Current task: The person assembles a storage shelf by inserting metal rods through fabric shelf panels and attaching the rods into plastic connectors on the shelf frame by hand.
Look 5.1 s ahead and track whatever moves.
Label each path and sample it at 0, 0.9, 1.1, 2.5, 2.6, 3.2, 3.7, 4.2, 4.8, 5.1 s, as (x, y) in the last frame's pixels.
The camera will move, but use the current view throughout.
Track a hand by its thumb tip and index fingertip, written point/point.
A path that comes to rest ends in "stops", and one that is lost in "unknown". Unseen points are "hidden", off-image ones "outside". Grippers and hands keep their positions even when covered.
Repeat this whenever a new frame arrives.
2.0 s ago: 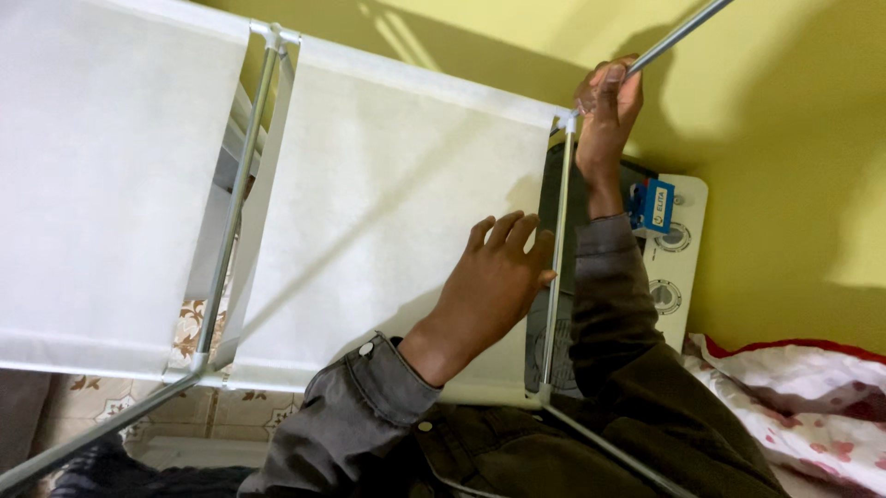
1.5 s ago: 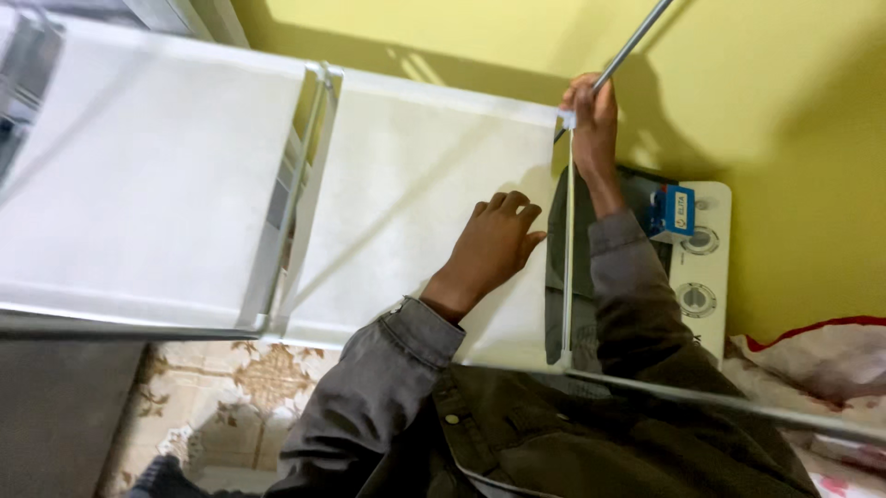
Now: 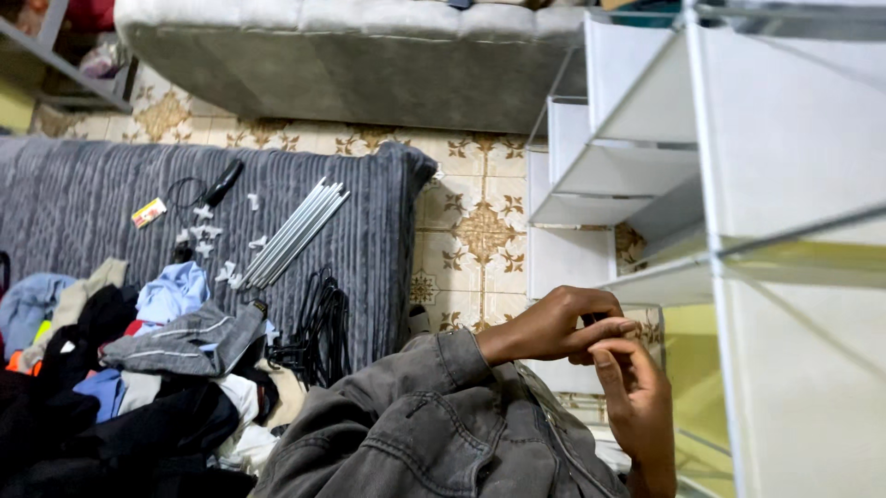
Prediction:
silver metal rod: hidden hidden hidden (277, 123) (285, 123) (414, 114) (642, 217) outside outside outside
left hand: (627, 333)/(625, 331) (258, 181)/(270, 186) (237, 162)/(254, 172) (246, 171)/(256, 173) (252, 173)/(262, 175) (334, 131)/(338, 138) (490, 188)/(494, 194) (666, 212)/(660, 223) (695, 141)/(695, 157) (765, 116)/(762, 133)
right hand: (600, 354)/(595, 350) (364, 139)/(368, 132) (357, 131)/(360, 124) (355, 132)/(362, 127) (351, 135)/(359, 129) (391, 152)/(415, 116) (573, 210)/(572, 208) (725, 220)/(710, 221) outside outside

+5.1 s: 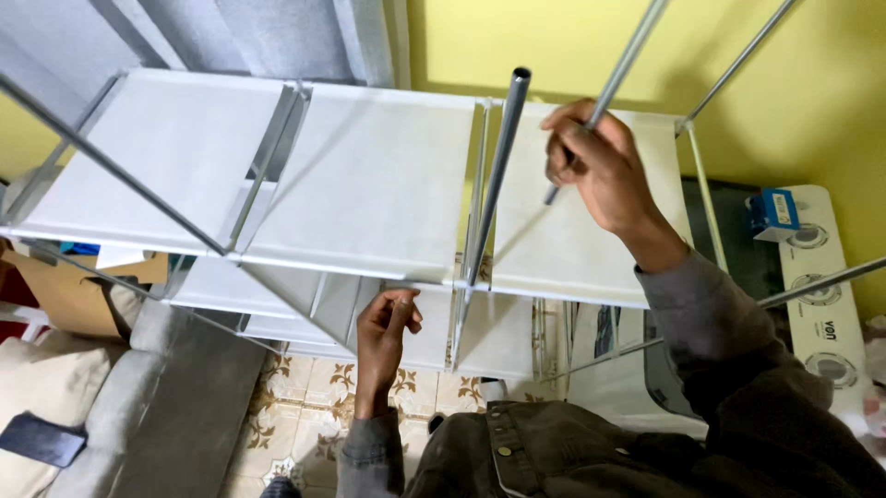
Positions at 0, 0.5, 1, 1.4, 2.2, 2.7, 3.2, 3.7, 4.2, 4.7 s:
silver metal rod: (612, 86) (525, 5) (491, 10) (476, 24) (480, 24) (471, 11) (471, 56) (471, 56) (471, 56) hidden
left hand: (408, 296)/(419, 293) (448, 150)/(446, 154) (468, 142)/(449, 110) (462, 147)/(448, 124) (457, 161)/(450, 124) (453, 152)/(447, 120) (464, 145)/(452, 127) (372, 317)/(382, 322) (316, 446)/(332, 443) outside
right hand: (579, 117)/(555, 132) outside/(484, 11) outside/(468, 10) outside/(462, 17) outside/(471, 15) (452, 25)/(459, 54) (468, 79)/(486, 39) (509, 353)/(507, 355) outside outside

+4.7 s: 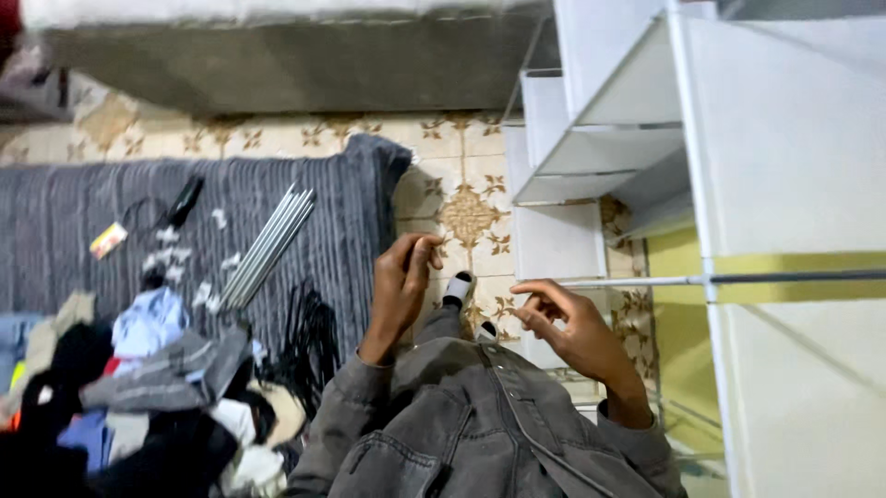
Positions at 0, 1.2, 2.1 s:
left hand: (430, 241)/(442, 242) (324, 171)/(324, 164) (271, 184)/(285, 184)
right hand: (515, 315)/(509, 295) (412, 225)/(413, 208) (409, 210)/(412, 193)

